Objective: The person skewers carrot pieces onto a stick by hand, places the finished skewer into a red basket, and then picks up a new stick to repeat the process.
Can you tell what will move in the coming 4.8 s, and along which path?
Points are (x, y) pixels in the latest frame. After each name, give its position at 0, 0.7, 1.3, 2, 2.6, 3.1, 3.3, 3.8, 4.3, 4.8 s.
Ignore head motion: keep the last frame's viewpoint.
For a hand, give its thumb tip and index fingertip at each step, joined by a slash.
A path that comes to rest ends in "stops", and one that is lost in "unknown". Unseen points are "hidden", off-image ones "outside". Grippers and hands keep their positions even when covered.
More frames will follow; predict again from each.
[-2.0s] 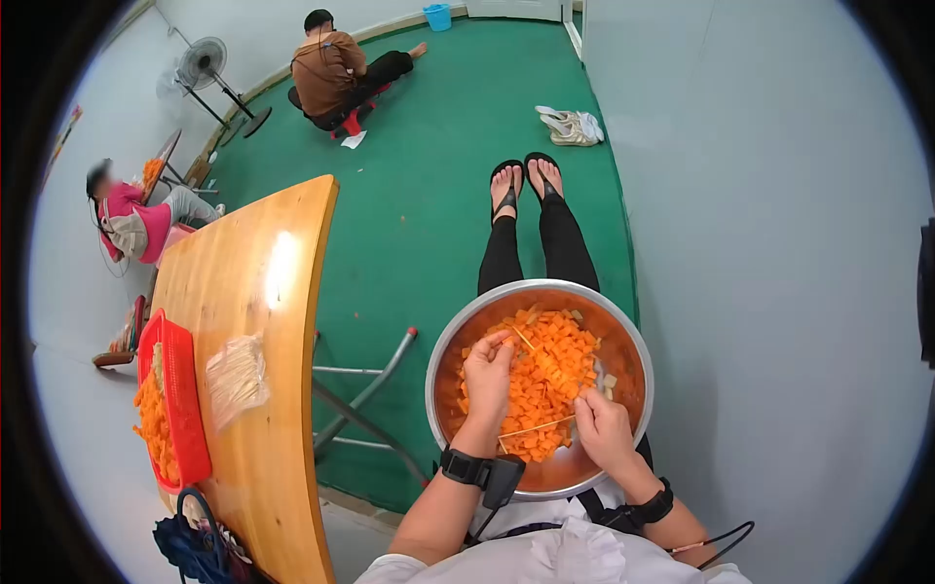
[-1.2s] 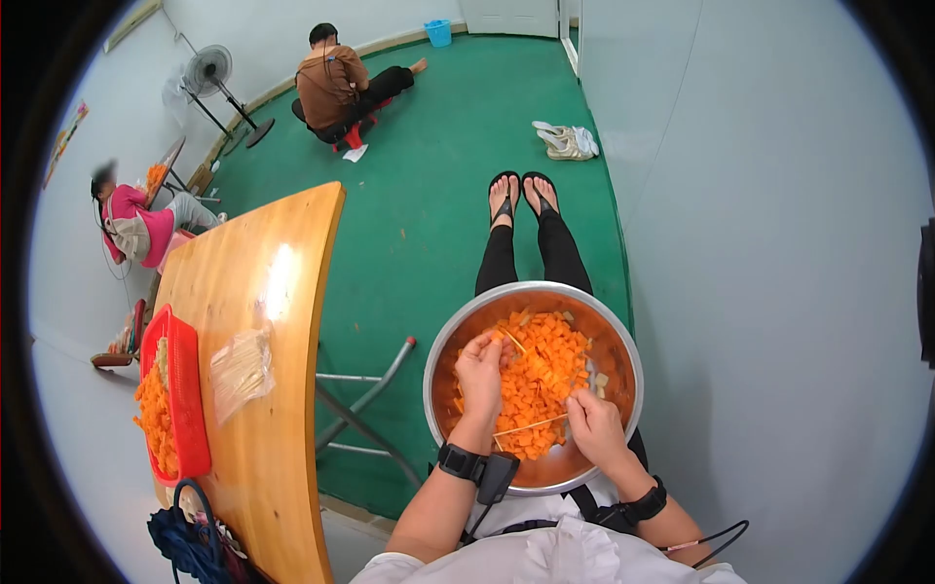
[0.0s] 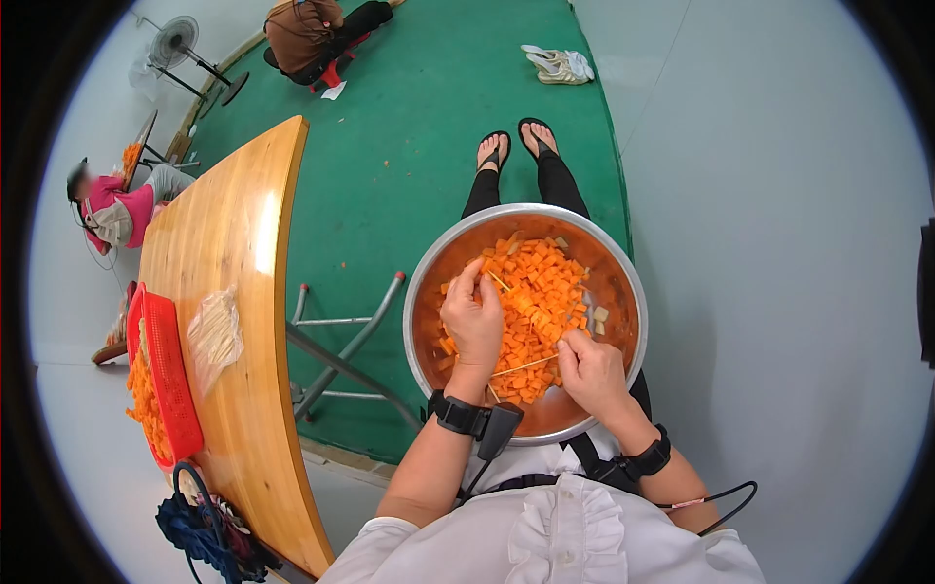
left hand: (483, 279)/(479, 262) (485, 275)/(480, 263) (490, 278)/(486, 266) (479, 267)/(493, 261) (486, 270)/(498, 266) (489, 272)/(502, 268) (488, 273)/(500, 271) (482, 271)/(497, 265) (483, 278)/(499, 274) (484, 280)/(499, 275)

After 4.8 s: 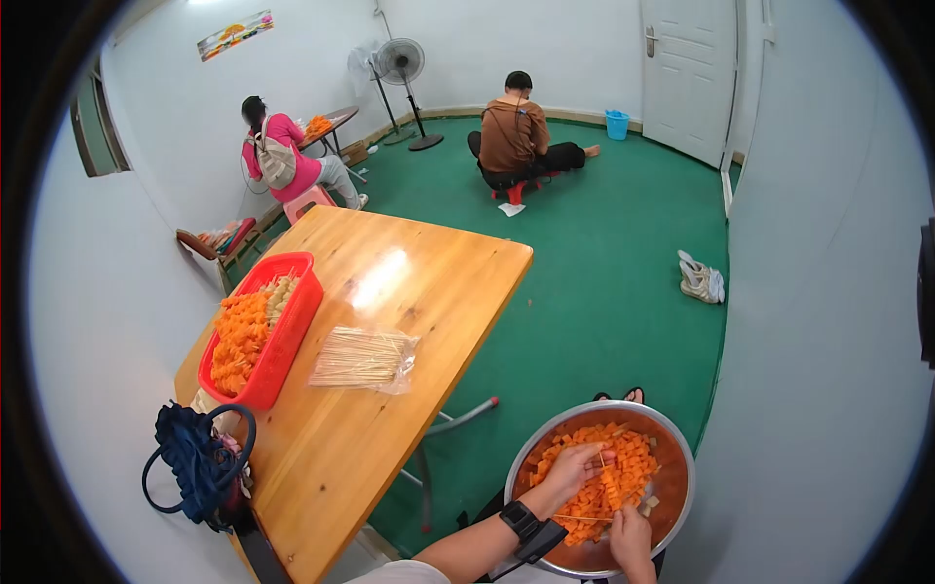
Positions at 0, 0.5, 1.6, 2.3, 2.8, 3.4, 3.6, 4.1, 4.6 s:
wooden skewer with carrot pieces: (611, 483) (615, 472) (635, 468) (635, 474) (634, 475) (626, 472) stops
left hand: (597, 444)/(607, 445) (606, 447)/(615, 449) (587, 447)/(594, 429) (613, 444)/(615, 432) (611, 435)/(610, 428) (606, 434)/(609, 429) (606, 435)/(609, 429) (601, 437)/(605, 432) (606, 441)/(611, 437)
right hand: (618, 514)/(621, 521) (623, 500)/(624, 506) (639, 501)/(634, 506) (637, 503)/(635, 510) stops

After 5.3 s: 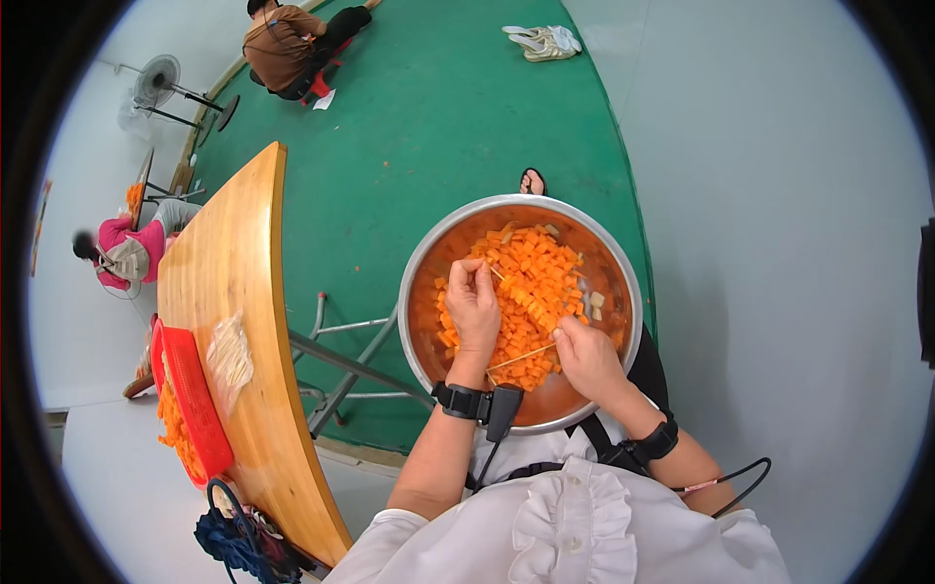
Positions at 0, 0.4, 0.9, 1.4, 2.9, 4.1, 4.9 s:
wooden skewer with carrot pieces: (527, 302) (529, 303) (529, 302) (536, 283) (533, 285) (526, 295) (528, 297)
left hand: (482, 264)/(484, 269) (486, 268)/(486, 273) (489, 268)/(489, 271) (504, 271)/(506, 271) (488, 271)/(487, 253) (475, 261)/(476, 249) (485, 268)/(485, 256)
right hand: (557, 332)/(563, 337) (558, 331)/(552, 348) (557, 331)/(551, 345) (562, 314)/(552, 328) (561, 320)/(561, 327) (558, 325)/(561, 333) (555, 329)/(562, 335)

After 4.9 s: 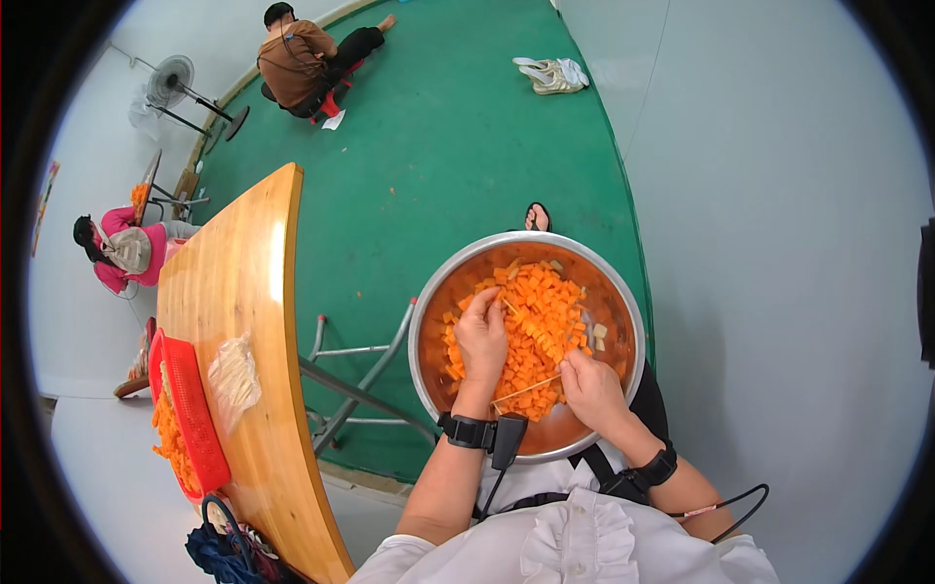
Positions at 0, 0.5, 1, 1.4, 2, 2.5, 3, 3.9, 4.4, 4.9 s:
diced carrot piece: (500, 293) (508, 297) (520, 307) (526, 307) hidden hidden hidden hidden hidden hidden
left hand: (495, 303)/(496, 291) (499, 307)/(501, 294) (508, 313)/(513, 299) (513, 313)/(520, 300) (479, 307)/(470, 300) (481, 306)/(476, 298) (491, 301)/(490, 290) (494, 308)/(495, 296) stops

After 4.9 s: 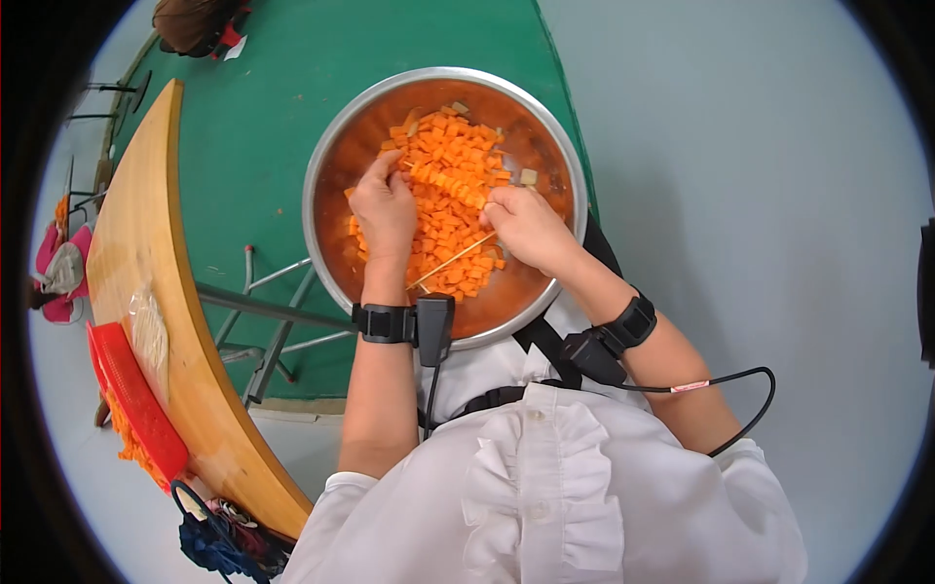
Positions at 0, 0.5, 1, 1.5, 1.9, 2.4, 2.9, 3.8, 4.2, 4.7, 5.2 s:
wooden skewer with carrot pieces: (446, 182) (442, 176) (446, 176) (454, 151) (429, 141) (448, 150) (442, 159) (424, 156) stops
left hand: (395, 173)/(397, 154) (390, 170)/(392, 149) (400, 175)/(405, 153) (402, 186)/(388, 160) (402, 195)/(393, 168) (372, 175)/(381, 159) (385, 167)/(380, 163) (378, 170)/(381, 158) stops
right hand: (489, 211)/(486, 225) (492, 200)/(489, 219) (488, 200)/(496, 208) (490, 180)/(495, 193) (473, 156)/(481, 163) (494, 162)/(502, 171) (492, 169)/(502, 173) (475, 162)/(489, 169) (471, 167)/(485, 173) (474, 167)/(488, 171) (475, 162)/(483, 162)

